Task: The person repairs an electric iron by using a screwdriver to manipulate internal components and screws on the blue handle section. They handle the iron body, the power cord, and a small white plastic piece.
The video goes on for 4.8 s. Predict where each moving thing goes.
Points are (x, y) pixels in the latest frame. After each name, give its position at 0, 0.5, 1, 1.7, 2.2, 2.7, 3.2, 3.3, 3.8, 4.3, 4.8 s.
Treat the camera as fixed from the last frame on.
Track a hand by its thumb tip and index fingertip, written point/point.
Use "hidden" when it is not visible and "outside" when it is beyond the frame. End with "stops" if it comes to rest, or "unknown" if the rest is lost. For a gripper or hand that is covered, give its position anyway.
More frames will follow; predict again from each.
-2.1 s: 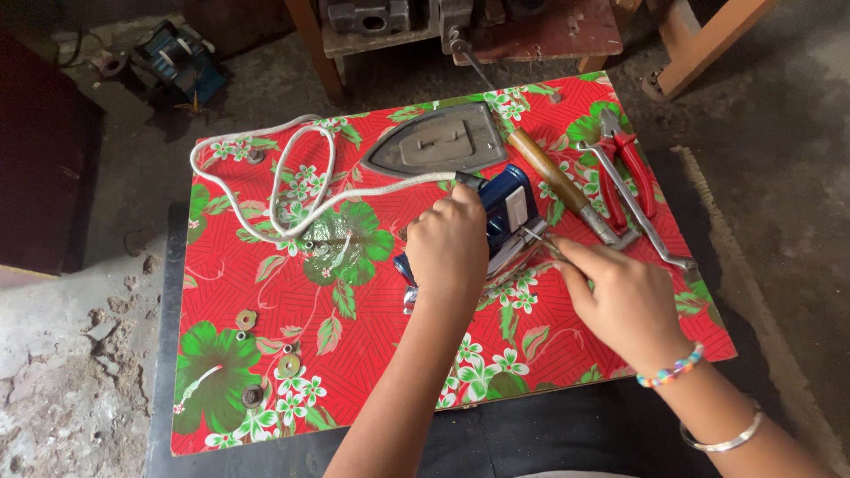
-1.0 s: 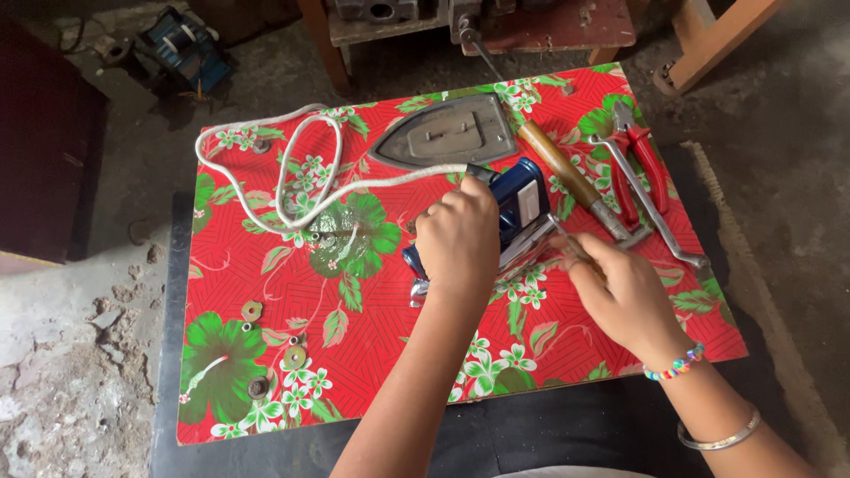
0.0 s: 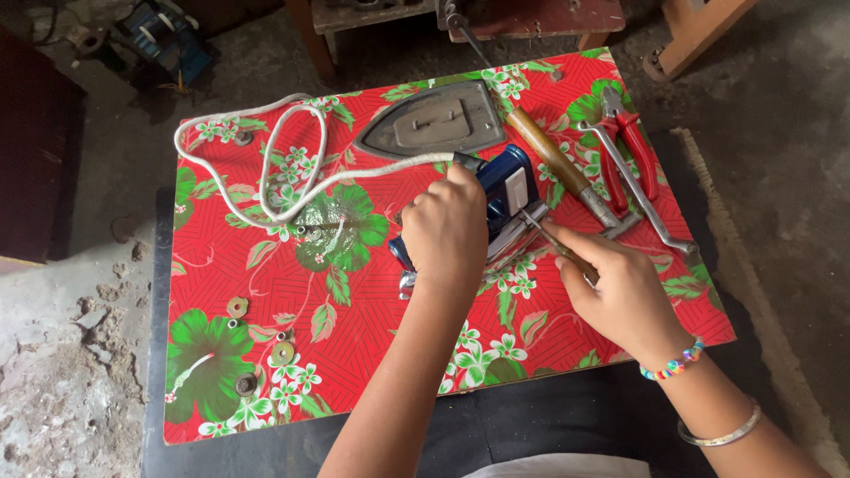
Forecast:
thin screwdriver: (558, 244) (558, 245) (558, 239) (538, 226) (544, 230) (536, 225) (539, 224) (540, 224) (546, 227) (534, 218) (531, 220)
right hand: (563, 264)/(550, 224) (564, 259)/(551, 224) (562, 247)/(550, 220) (545, 239)/(537, 216) (554, 242)/(545, 218) (552, 238)/(538, 215) (556, 234)/(545, 215) stops

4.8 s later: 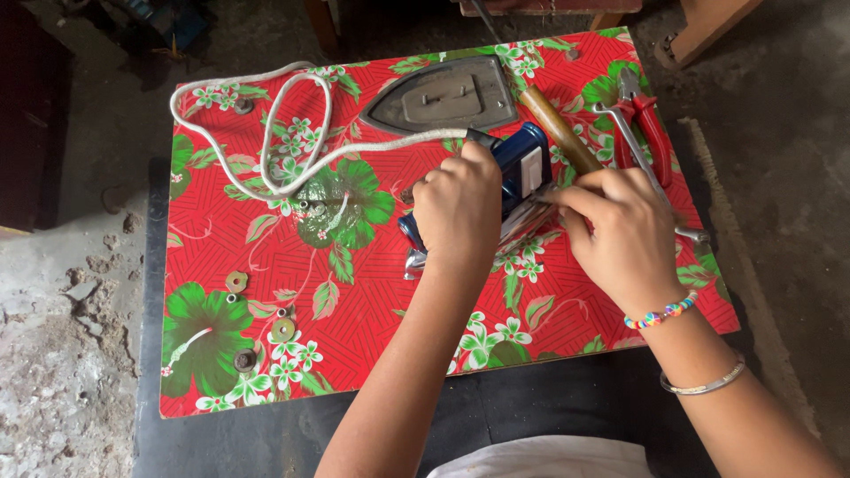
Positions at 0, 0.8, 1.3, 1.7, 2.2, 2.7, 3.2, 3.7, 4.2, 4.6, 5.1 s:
thin screwdriver: (549, 200) (572, 236) (587, 260) stops
small metal screw: hidden hidden hidden hidden (566, 127) (462, 89) (454, 101) stops
left hand: (464, 169)/(467, 178) (463, 170)/(467, 177) (464, 171)/(466, 179) (464, 171)/(468, 179) (464, 169)/(469, 178) (456, 164)/(458, 168) (462, 170)/(464, 174) (460, 170)/(460, 169) (467, 187)/(462, 172) stops
right hand: (568, 211)/(555, 201) (536, 200)/(545, 191) (536, 197)/(540, 193) (540, 199)/(551, 193) (569, 131)/(569, 128) (463, 100)/(467, 95) (489, 92)/(488, 78) (529, 198)/(545, 143) (522, 183)/(546, 147) (533, 190)/(558, 153) (525, 181)/(536, 158)

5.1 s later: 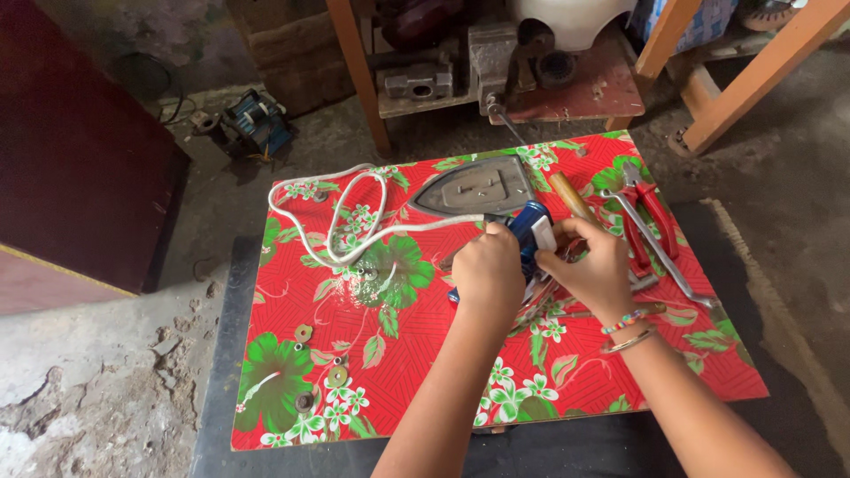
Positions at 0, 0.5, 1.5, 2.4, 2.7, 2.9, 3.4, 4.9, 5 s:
white plastic cover piece: (545, 235) (552, 234) (561, 246) (571, 227) (570, 224) (569, 223) (570, 225) (564, 252) (567, 245)
right hand: (542, 254)/(551, 235) (553, 253)/(563, 230) (563, 257)/(566, 239) (593, 231)/(574, 220) (590, 227)/(577, 220) (588, 225)/(577, 222) (589, 227)/(577, 226) (552, 261)/(567, 247) (553, 259)/(562, 244)

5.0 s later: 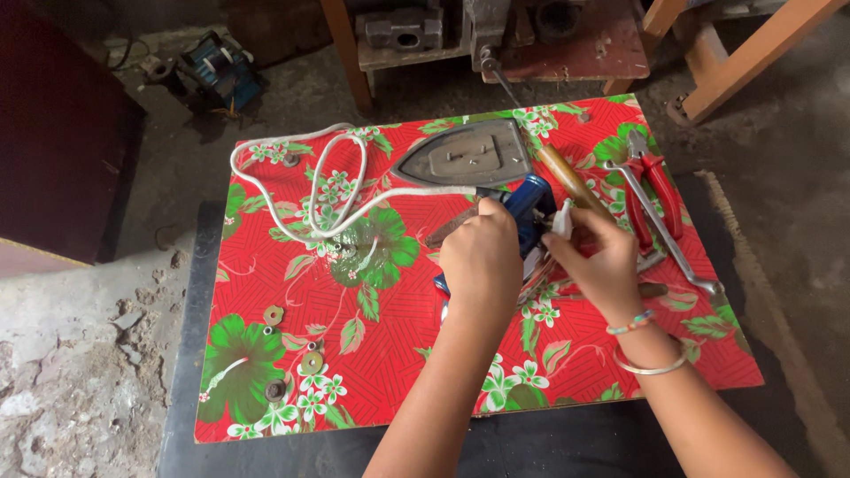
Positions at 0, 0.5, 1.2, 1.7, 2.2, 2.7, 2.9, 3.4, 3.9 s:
white plastic cover piece: (562, 220) (572, 210) (569, 201) (568, 198) (569, 198) (566, 200) (567, 201) (566, 210) (548, 227)
left hand: (490, 235)/(487, 227) (491, 242)/(488, 229) (490, 238)/(488, 228) (490, 238)/(489, 229) (517, 237)/(490, 225) (521, 237)/(487, 221) (520, 236)/(486, 219) (511, 242)/(488, 220) (505, 242)/(485, 220)
right hand: (547, 235)/(557, 218) (570, 223)/(563, 225) (567, 212)/(569, 191) (570, 211)/(572, 183) (552, 221)/(569, 183) (553, 219)/(566, 183) (555, 220)/(566, 185) (566, 228)/(576, 189) (540, 242)/(564, 223)

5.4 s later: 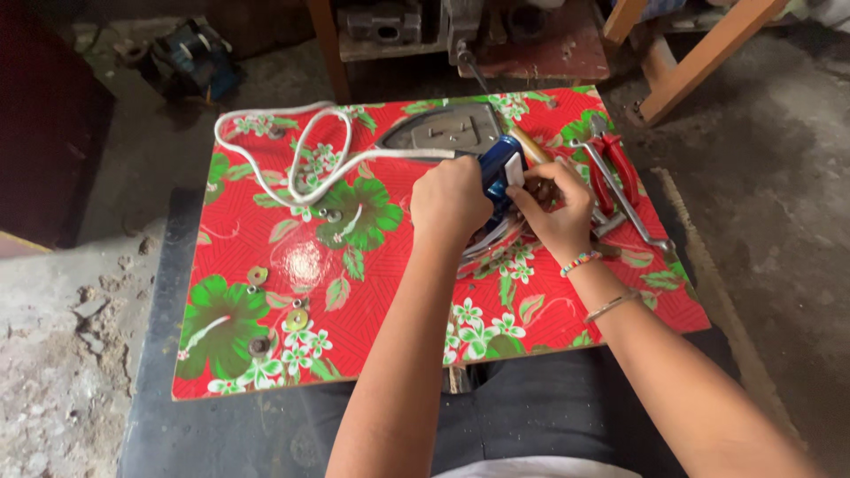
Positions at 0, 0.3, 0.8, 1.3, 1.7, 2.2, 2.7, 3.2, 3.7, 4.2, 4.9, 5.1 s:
left hand: (474, 199)/(465, 185) (475, 198)/(468, 184) (474, 197)/(471, 187) (475, 197)/(471, 187) (472, 195)/(468, 184) (473, 192)/(468, 181) (475, 196)/(466, 182) (470, 201)/(463, 186) (472, 205)/(463, 181) (485, 204)/(470, 174) (504, 183)/(472, 163) (506, 177)/(470, 163)
right hand: (510, 189)/(526, 181) (514, 186)/(526, 179) (530, 178)/(536, 175) (541, 172)/(540, 168) (538, 167)/(539, 158) (520, 174)/(532, 150) (519, 174)/(535, 155) (516, 178)/(531, 158) (516, 178)/(531, 158) (516, 179)/(530, 162) (519, 184)/(524, 160) (518, 180)/(522, 160)

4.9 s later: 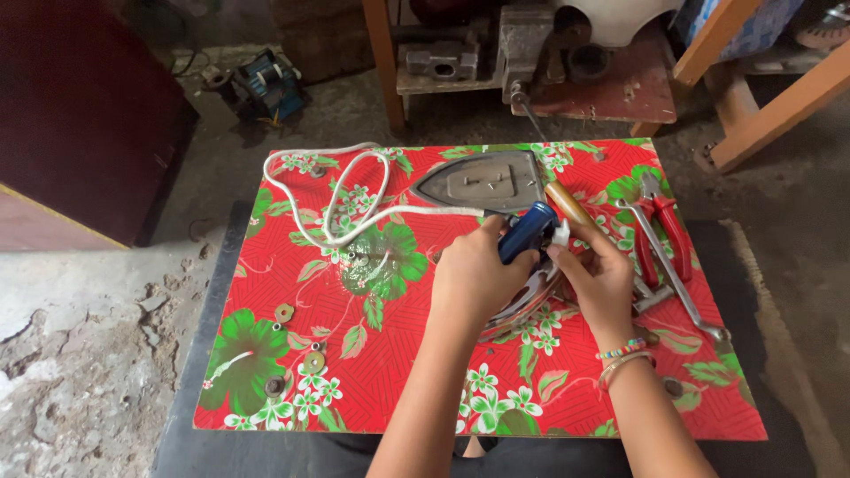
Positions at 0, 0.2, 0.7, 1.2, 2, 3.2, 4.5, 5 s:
blue electric iron with white cord: (515, 263) (515, 264) (510, 268) (512, 263) (513, 252) (513, 258) (498, 259) (480, 263)
white plastic cover piece: (560, 235) (560, 233) (561, 232) (561, 234) (548, 241) (542, 246) (526, 237) (513, 224)
left hand: (534, 257)/(503, 229) (536, 252)/(501, 228) (528, 236)/(491, 238) (533, 236)/(490, 237) (527, 245)/(487, 245) (522, 257)/(486, 247) (482, 261)/(483, 226) (470, 262)/(470, 234)
right hand: (554, 252)/(564, 224) (554, 248)/(561, 225) (558, 241)/(553, 239) (553, 247)/(568, 220) (538, 258)/(559, 229) (545, 261)/(553, 238) (527, 257)/(533, 214) (515, 241)/(531, 222)

